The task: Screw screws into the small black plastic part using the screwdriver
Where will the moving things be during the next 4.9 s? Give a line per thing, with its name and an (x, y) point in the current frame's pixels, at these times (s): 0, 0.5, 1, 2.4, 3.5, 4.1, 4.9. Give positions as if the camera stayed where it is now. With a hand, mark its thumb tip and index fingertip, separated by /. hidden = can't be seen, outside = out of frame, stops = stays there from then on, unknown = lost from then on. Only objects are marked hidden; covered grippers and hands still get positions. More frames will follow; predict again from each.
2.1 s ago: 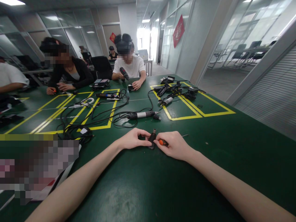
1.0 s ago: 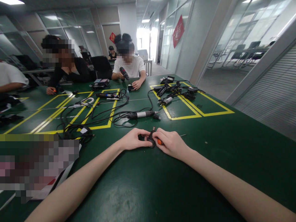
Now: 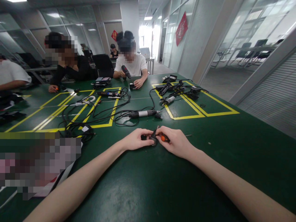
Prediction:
orange and black screwdriver: (166, 139) (165, 135) (201, 119) (174, 127) (164, 134) (161, 137) (167, 134)
small black plastic part: (152, 138) (153, 138) (155, 134) (146, 131) (150, 134) (151, 135) (153, 130)
left hand: (156, 144)/(156, 141) (156, 144)/(158, 140) (152, 137)/(157, 136) (147, 122)/(146, 132) (149, 127)/(147, 136) (152, 130)/(147, 139) (151, 127)/(151, 131)
right hand: (159, 137)/(156, 136) (160, 140)/(157, 135) (195, 110)/(191, 111) (176, 117)/(177, 127) (162, 135)/(165, 132) (152, 139)/(150, 138) (157, 135)/(154, 127)

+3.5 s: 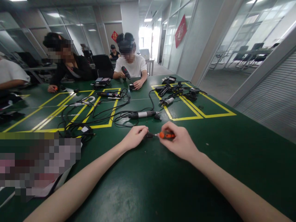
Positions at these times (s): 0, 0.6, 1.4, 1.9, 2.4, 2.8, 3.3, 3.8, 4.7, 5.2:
orange and black screwdriver: (163, 135) (161, 138) (166, 135) (156, 147) (157, 153) (174, 126) (161, 123) (159, 124) (157, 126) (158, 122)
small black plastic part: (149, 135) (150, 136) (152, 131) (147, 129) (146, 131) (148, 136) (149, 138) stops
left hand: (149, 128)/(146, 137) (152, 131)/(146, 140) (150, 128)/(150, 132) (152, 132)/(146, 129) (152, 136)/(145, 132) (154, 145)/(148, 135) (155, 149)/(149, 139) stops
right hand: (161, 136)/(164, 133) (151, 140)/(149, 139) (156, 135)/(153, 128) (153, 149)/(145, 144) (154, 154)/(145, 148) (170, 123)/(166, 122) (162, 121)/(156, 115) (154, 130)/(148, 127) (151, 132)/(152, 135) (155, 130)/(153, 130)

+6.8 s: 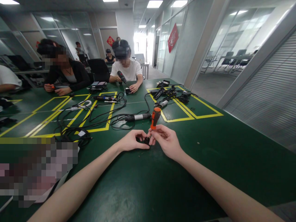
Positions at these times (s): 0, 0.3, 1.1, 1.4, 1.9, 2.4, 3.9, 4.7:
right hand: (150, 132)/(149, 131) (151, 132)/(152, 132) (147, 137)/(152, 134) (147, 136)/(151, 128) (148, 133)/(147, 128) (152, 132)/(151, 124) stops

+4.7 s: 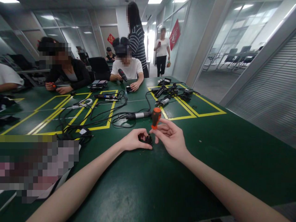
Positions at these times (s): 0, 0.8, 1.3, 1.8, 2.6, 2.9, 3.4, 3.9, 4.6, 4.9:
right hand: (152, 131)/(152, 123) (152, 127)/(155, 121) (152, 129)/(150, 122) (151, 133)/(153, 123) (151, 131)/(154, 122) (151, 130)/(153, 129) stops

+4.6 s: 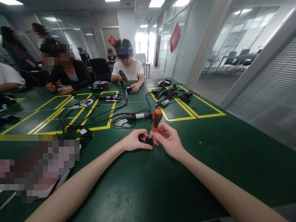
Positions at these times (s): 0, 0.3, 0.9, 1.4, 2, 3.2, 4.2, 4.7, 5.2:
orange and black screwdriver: (155, 128) (156, 124) (156, 125) (156, 124) (157, 124) (155, 126) (153, 125) (150, 124) (152, 123)
small black plastic part: (148, 140) (147, 140) (147, 139) (146, 139) (149, 140) (149, 139) (153, 141) (153, 139) (155, 140)
left hand: (153, 149)/(145, 141) (153, 150)/(146, 141) (153, 149)/(146, 141) (152, 149)/(147, 142) (146, 136)/(150, 136) (151, 145)/(152, 140) (150, 113)/(155, 102) (159, 115)/(156, 111) (154, 104)/(158, 110)
right hand: (152, 133)/(153, 132) (153, 129)/(151, 131) (153, 129)/(152, 129) (153, 130)/(151, 130) (154, 128)/(154, 128) (152, 131)/(152, 133) (153, 129)/(148, 133) (151, 141)/(145, 131) (150, 145)/(146, 139)

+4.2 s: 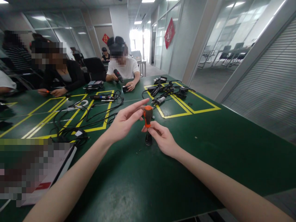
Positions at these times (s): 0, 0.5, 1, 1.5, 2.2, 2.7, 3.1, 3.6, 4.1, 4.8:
left hand: (144, 111)/(149, 100) (152, 113)/(150, 110) (147, 102)/(152, 108) (148, 103)/(148, 112) (149, 107)/(151, 107) (150, 107)/(151, 106) (146, 102)/(148, 111) (145, 102)/(149, 110) (145, 102)/(149, 110) (147, 106)/(149, 107)
right hand: (148, 127)/(144, 132) (147, 140)/(141, 130) (147, 143)/(142, 138) stops

